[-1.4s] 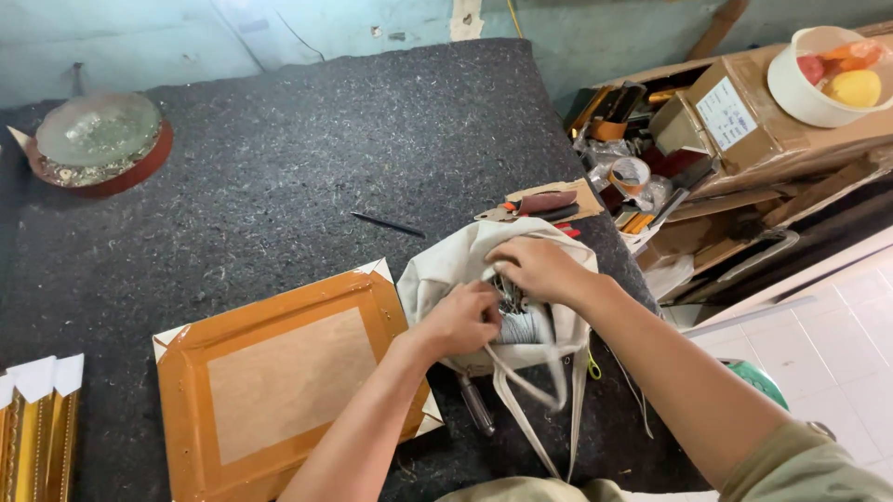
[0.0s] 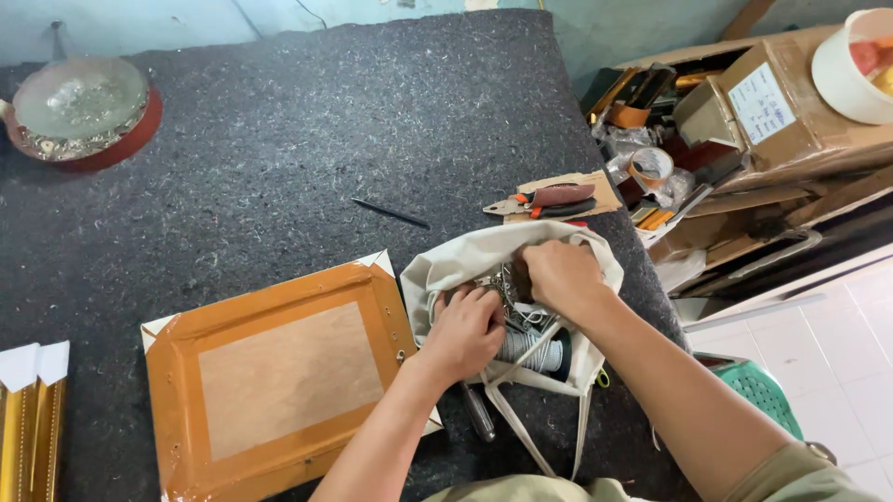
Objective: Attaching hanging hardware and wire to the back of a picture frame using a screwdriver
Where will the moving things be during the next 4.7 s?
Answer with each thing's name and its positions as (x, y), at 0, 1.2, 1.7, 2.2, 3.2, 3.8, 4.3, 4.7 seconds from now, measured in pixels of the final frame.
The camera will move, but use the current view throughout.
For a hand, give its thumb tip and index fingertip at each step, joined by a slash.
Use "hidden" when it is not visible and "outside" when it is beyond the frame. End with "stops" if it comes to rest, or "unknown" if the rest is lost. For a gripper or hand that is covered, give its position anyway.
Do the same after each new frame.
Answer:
cream canvas tote bag: (509, 307) (516, 313) (515, 318) stops
right hand: (537, 280)/(536, 271) (522, 286)/(525, 271) (552, 312)/(554, 307) (555, 313)/(548, 314) (548, 319)/(556, 317) (552, 322)/(560, 323) (552, 289)/(543, 277) (555, 312)/(539, 297)

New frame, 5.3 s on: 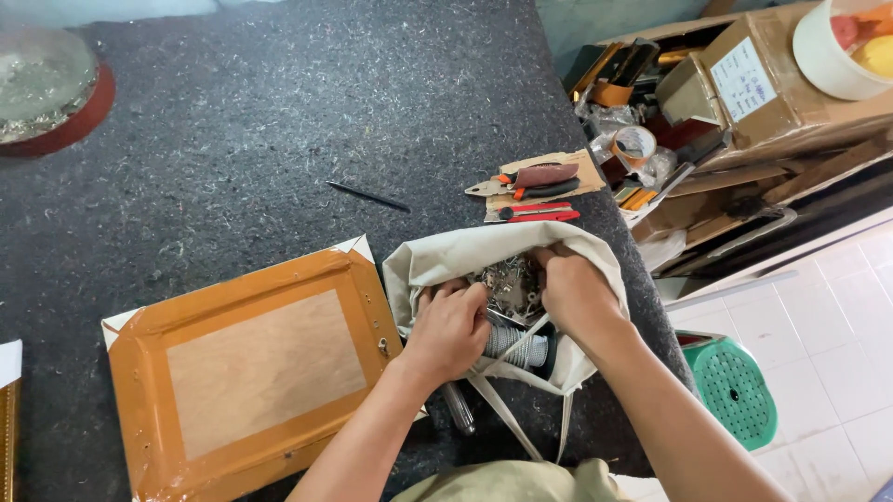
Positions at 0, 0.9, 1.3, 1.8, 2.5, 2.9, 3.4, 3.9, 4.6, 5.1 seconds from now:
cream canvas tote bag: (502, 303) (517, 310) (517, 307) (515, 317) (514, 323) (515, 324) (516, 327) (518, 331) (519, 334) (526, 336)
left hand: (486, 318)/(479, 315) (486, 318)/(482, 317) (490, 317)/(485, 318) (486, 327)/(484, 332) (493, 343)/(481, 342) (489, 348)/(480, 346) (492, 358)/(482, 353) (484, 352)/(478, 353) (489, 328)/(491, 318) (591, 339)/(586, 342)
right hand: (548, 287)/(536, 258) (563, 283)/(545, 281) (550, 292)/(543, 287) (547, 313)/(547, 302) (505, 321)/(496, 307) (535, 280)/(524, 270) (515, 298)/(510, 289) (531, 291)/(531, 279) (501, 306)/(504, 296) (592, 337)/(593, 309)

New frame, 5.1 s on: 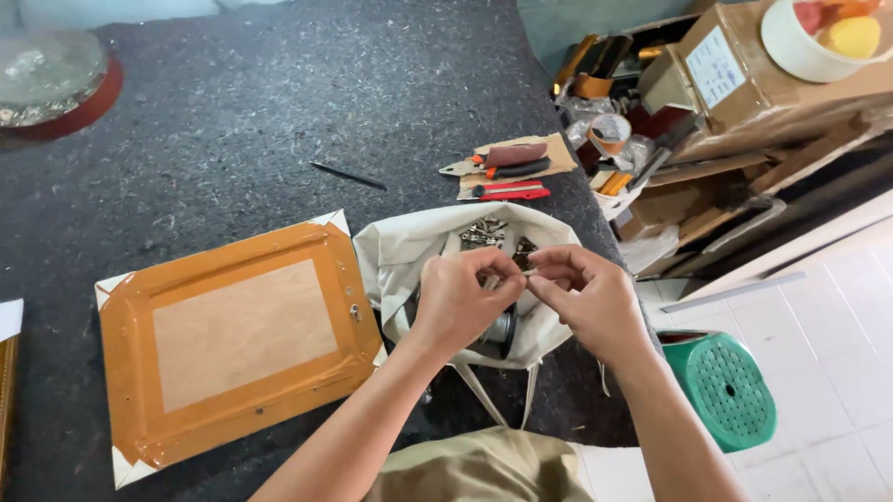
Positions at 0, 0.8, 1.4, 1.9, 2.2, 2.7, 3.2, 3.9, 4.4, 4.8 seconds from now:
cream canvas tote bag: (463, 276) (454, 247) stops
small metal ring hanger: hidden hidden hidden hidden (388, 353) (288, 381) (218, 421) (223, 389) (182, 380) (178, 375)
small screw: (527, 273) (503, 315) (488, 340) (425, 340) (381, 350) (278, 384) hidden hidden hidden hidden
left hand: (523, 277)/(519, 281) (502, 319)/(489, 315) (484, 343)/(472, 336) (419, 348)/(419, 337) (379, 353)/(375, 338) (272, 391)/(282, 388) (188, 441)/(193, 437) (194, 410)/(202, 407) (151, 399)/(147, 397) (145, 393)/(129, 400)
right hand: (532, 283)/(535, 258) (581, 271)/(582, 262) (516, 352)/(513, 342) (471, 353)/(471, 340) (401, 360)/(393, 348) (302, 382)/(303, 380) (235, 423)/(235, 429) (244, 380)/(249, 391) (215, 370)/(215, 374) (207, 380)/(204, 384)

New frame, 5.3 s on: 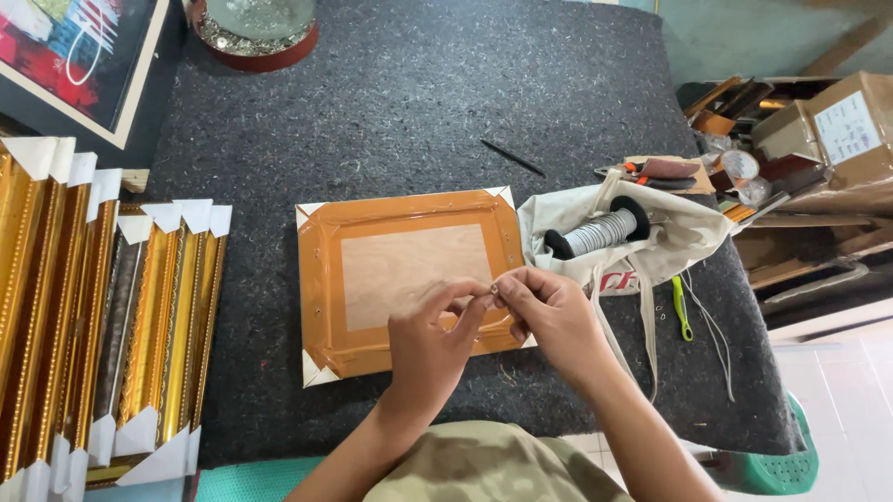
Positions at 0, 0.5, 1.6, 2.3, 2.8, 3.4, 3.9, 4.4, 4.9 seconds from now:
small metal ring hanger: (494, 287) (503, 293) (470, 291) (473, 273) (471, 279) (474, 283) (471, 294) stops
left hand: (487, 296)/(486, 297) (498, 299)/(500, 295) (454, 286)/(452, 297) (462, 282)/(458, 280) (467, 288)/(460, 269) (465, 292)/(469, 285) (462, 302)/(468, 297) (450, 289)/(456, 277) (464, 303)/(464, 292)
right hand: (502, 278)/(494, 302) (506, 283)/(507, 303) (474, 277)/(479, 303) (484, 286)/(475, 281) (479, 289)/(480, 286) (475, 294)/(475, 304) (474, 303)/(473, 309) (472, 300)/(472, 289) (479, 303)/(484, 290)

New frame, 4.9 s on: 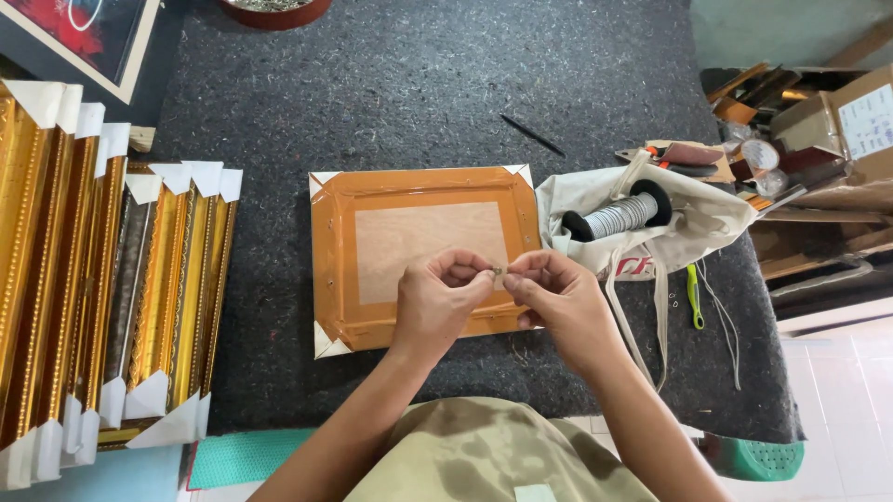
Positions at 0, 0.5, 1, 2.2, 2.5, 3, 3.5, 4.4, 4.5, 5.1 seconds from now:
red-collared screwdriver: hidden hidden hidden (555, 310) (472, 296) (374, 316) (329, 318) (324, 316) (326, 316) (307, 264)
small metal ring hanger: (500, 273) (504, 272) (511, 274) (429, 275) (376, 279) (324, 265) (312, 267) (308, 270) (307, 271) (323, 273)
left hand: (493, 281)/(493, 270) (499, 281)/(501, 274) (507, 281)/(507, 273) (428, 279)/(426, 274) (376, 285)/(372, 279) (318, 268)/(323, 264) (305, 271)/(311, 268) (301, 273)/(307, 270) (300, 274)/(307, 271) (311, 274)/(320, 267)
right hand: (509, 281)/(512, 269) (508, 284)/(511, 272) (520, 268)/(510, 278) (563, 323)/(549, 292) (488, 329)/(461, 285) (387, 348)/(364, 304) (335, 355)/(327, 307) (332, 351)/(323, 307) (333, 348)/(323, 305) (316, 258)/(313, 236)

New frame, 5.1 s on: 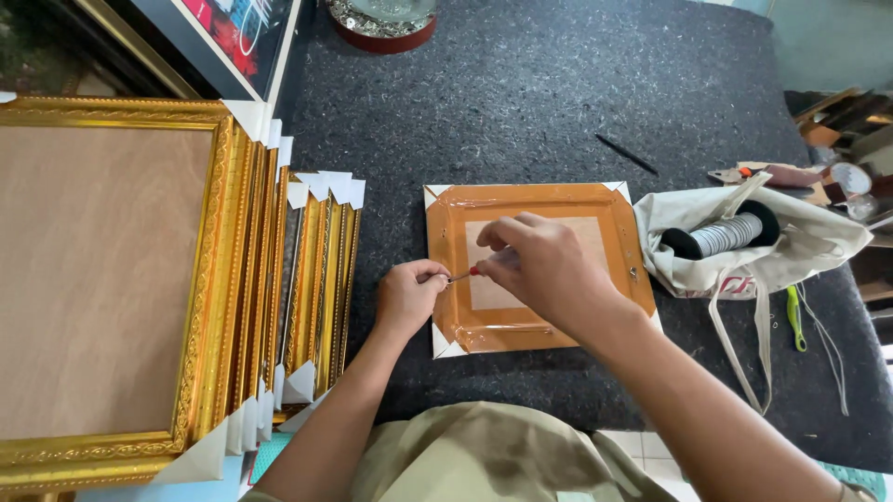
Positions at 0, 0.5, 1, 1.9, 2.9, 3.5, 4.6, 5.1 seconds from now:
red-collared screwdriver: (477, 269) (461, 260) (462, 264) (450, 271) stops
left hand: (439, 280)/(445, 273) (434, 280)/(441, 275) (442, 294)/(441, 282) (451, 295)/(436, 286) (443, 296)/(442, 278) (440, 294)/(440, 282) (445, 291)/(447, 283) (447, 290)/(447, 285)
right hand: (485, 265)/(485, 244) (466, 259)/(468, 250) (479, 243)/(494, 236) (446, 256)/(465, 270) (480, 255)/(453, 255) (453, 250)/(453, 214) (439, 254)/(461, 236) (443, 250)/(464, 229)

